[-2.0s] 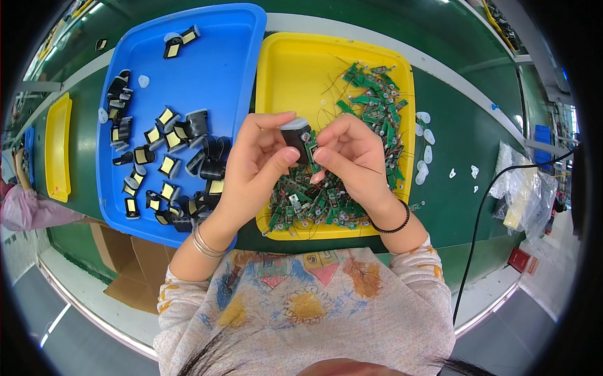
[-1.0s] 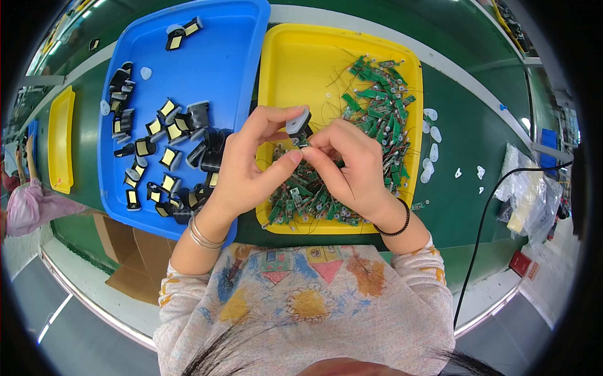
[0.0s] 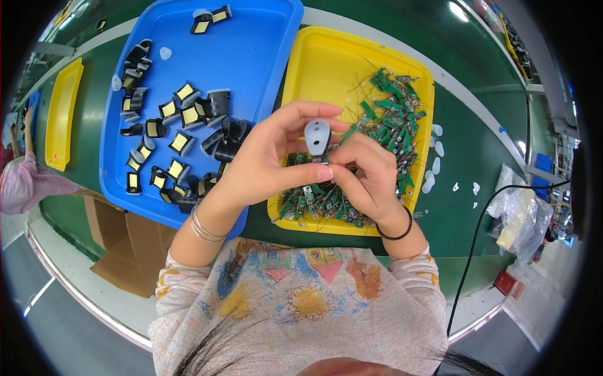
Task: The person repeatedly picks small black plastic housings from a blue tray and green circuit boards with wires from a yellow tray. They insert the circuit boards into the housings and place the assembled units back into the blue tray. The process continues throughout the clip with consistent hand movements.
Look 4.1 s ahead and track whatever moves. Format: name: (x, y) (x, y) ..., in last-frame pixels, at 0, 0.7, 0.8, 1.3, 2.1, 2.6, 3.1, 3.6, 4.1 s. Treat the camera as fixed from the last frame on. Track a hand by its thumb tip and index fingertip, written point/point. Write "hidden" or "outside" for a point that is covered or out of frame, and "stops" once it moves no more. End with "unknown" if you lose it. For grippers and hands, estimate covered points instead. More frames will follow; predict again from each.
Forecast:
black plastic housing with grey cap: (318, 140) (289, 144) (286, 138) (361, 10) (346, 5) (346, 5) hidden hidden hidden
green circuit board with wires: (320, 160) (304, 157) (301, 151) hidden hidden hidden hidden hidden hidden
black plastic housing with grey cap: (219, 102) (219, 102) (219, 102) (217, 102) (235, 103) (278, 94) (337, 134) (335, 128) (337, 134)
green circuit board with wires: hidden hidden hidden hidden (388, 83) (382, 100) (365, 139) (361, 159) (352, 162)
left hand: (333, 173)/(334, 111) (315, 170)/(311, 120) (312, 165)/(305, 111) (214, 110)/(209, 92) (235, 103)/(229, 83) (273, 109)/(271, 76) (332, 164)/(333, 143) (334, 166)/(327, 136) (328, 161)/(328, 139)
right hand: (324, 169)/(334, 164) (311, 173)/(315, 163) (307, 166)/(314, 155) (373, 19)/(367, 16) (386, 88)/(392, 79) (390, 86)/(380, 74) (363, 145)/(366, 124) (342, 152)/(354, 142) (337, 158)/(349, 146)

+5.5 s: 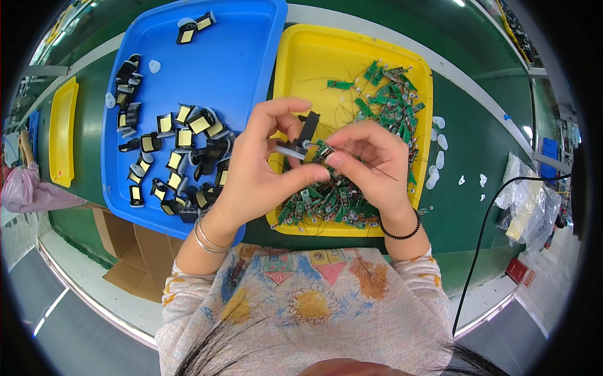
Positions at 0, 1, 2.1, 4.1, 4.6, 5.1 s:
black plastic housing with grey cap: (301, 137) (312, 138) (300, 151) outside outside hidden
green circuit board with wires: (323, 152) (330, 152) (311, 167) hidden hidden hidden
black plastic housing with grey cap: (201, 122) (201, 122) (201, 122) (224, 105) (301, 123) (327, 138)
green circuit board with wires: (339, 85) (339, 85) (339, 85) (342, 83) (364, 119) (359, 154)
left hand: (315, 158)/(311, 126) (319, 160)/(305, 118) (293, 157)/(305, 126) (243, 104)/(224, 98) (295, 132)/(302, 112) (319, 161)/(321, 137)
right hand: (330, 157)/(332, 138) (336, 161)/(343, 145) (314, 176)/(323, 170) (348, 90)/(348, 79) (358, 129)/(349, 110) (344, 163)/(358, 145)

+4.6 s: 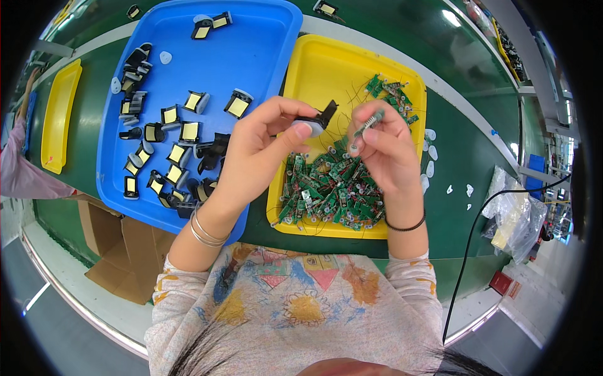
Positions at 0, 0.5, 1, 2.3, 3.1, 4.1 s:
black plastic housing with grey cap: (316, 120) (338, 135) (334, 132) (337, 139) (329, 145) (315, 124)
green circuit board with wires: (368, 123) (365, 152) (351, 161) (359, 160) (346, 168) (335, 141)
left hand: (308, 129)/(314, 112) (327, 158)/(330, 136) (332, 163)/(327, 143) (327, 171)/(321, 151) (322, 178)/(312, 158) (313, 149)/(305, 138)
right hand: (364, 131)/(357, 114) (351, 160)/(364, 144) (341, 166)/(358, 166) (342, 164)/(359, 152) (332, 172)/(349, 163) (349, 162)/(349, 130)

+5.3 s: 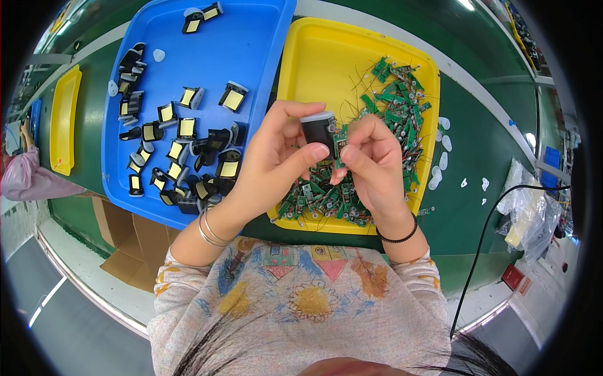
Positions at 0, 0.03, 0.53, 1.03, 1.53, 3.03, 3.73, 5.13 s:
black plastic housing with grey cap: (318, 133) (318, 133) (315, 128) (319, 134) (320, 134) (321, 136) outside hidden
green circuit board with wires: (340, 147) (340, 147) (336, 148) (341, 144) (341, 148) (323, 156) hidden hidden
black plastic housing with grey cap: (233, 97) (233, 97) (233, 97) (233, 97) (233, 97) (233, 97) (244, 92) (332, 132)
left hand: (326, 149)/(320, 110) (326, 149)/(320, 110) (319, 145)/(315, 107) (320, 143)/(319, 110) (328, 154)/(319, 112) (312, 156)/(326, 120) (253, 98)/(243, 81) (321, 155)/(325, 134)
right hand: (343, 150)/(353, 145) (343, 150)/(352, 146) (331, 152)/(337, 149) (342, 150)/(349, 138) (344, 154)/(356, 146) (323, 165)/(335, 160) outside (348, 151)/(362, 135)

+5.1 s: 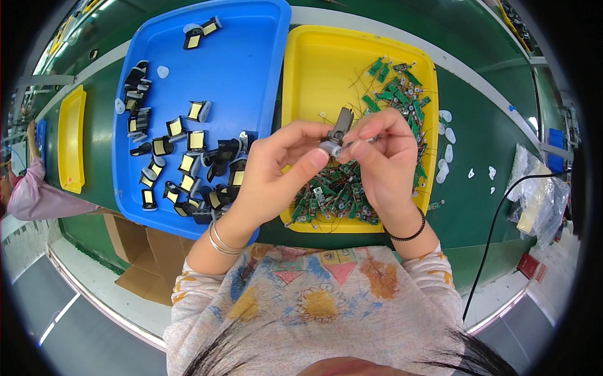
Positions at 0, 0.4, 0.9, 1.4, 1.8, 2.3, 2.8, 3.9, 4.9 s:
black plastic housing with grey cap: (336, 133) (338, 132) (336, 130) (335, 137) (335, 137) (315, 140) (310, 140) (326, 135) (330, 140)
green circuit board with wires: (361, 142) (360, 155) (356, 162) (349, 167) (350, 160) (343, 159) (337, 160) (345, 146) (338, 150)
left hand: (329, 156)/(330, 136) (331, 165)/(332, 138) (332, 163)/(329, 138) (327, 166)/(326, 146) (331, 168)/(324, 148) (326, 172)/(311, 124) (330, 168)/(309, 100) (326, 156)/(319, 117) (324, 161)/(326, 124)
right hand: (354, 149)/(365, 133) (344, 162)/(370, 149) (339, 164)/(363, 159) (335, 171)/(354, 160) (338, 169)/(353, 148) (348, 174)/(351, 123) (336, 166)/(338, 151) (349, 149)/(354, 136) (340, 157)/(341, 154)

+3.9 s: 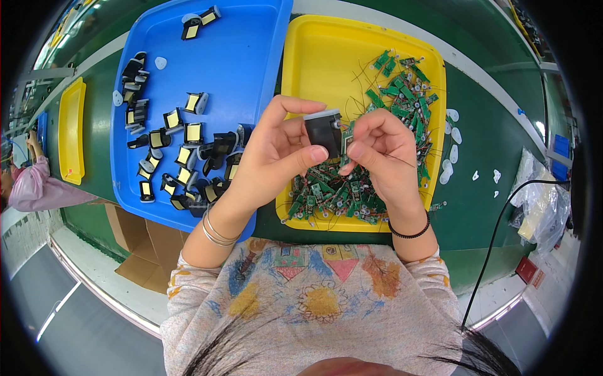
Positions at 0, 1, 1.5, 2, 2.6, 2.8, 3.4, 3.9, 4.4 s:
black plastic housing with grey cap: (323, 133) (328, 138) (321, 139) (322, 143) (320, 147) (317, 151) (329, 125) outside hidden
green circuit board with wires: (345, 145) (336, 148) (319, 154) (320, 159) (322, 171) (320, 171) hidden hidden hidden
black plastic housing with grey cap: (195, 102) (195, 102) (195, 102) (195, 102) (195, 102) (195, 102) (195, 102) (193, 105) (257, 82)
left hand: (324, 154)/(318, 112) (322, 158)/(325, 120) (309, 164)/(329, 128) (307, 163)/(327, 128) (327, 181)/(335, 124) (327, 185)/(336, 131) (316, 149)/(308, 93) (201, 105)/(191, 96) (242, 100)/(246, 79)
right hand: (349, 148)/(355, 134) (338, 155)/(340, 152) (324, 165)/(332, 161) (325, 168)/(333, 164) (328, 180)/(336, 172) (327, 179)/(333, 173) (339, 151)/(342, 142) (372, 1)/outside (390, 61)/(404, 60)

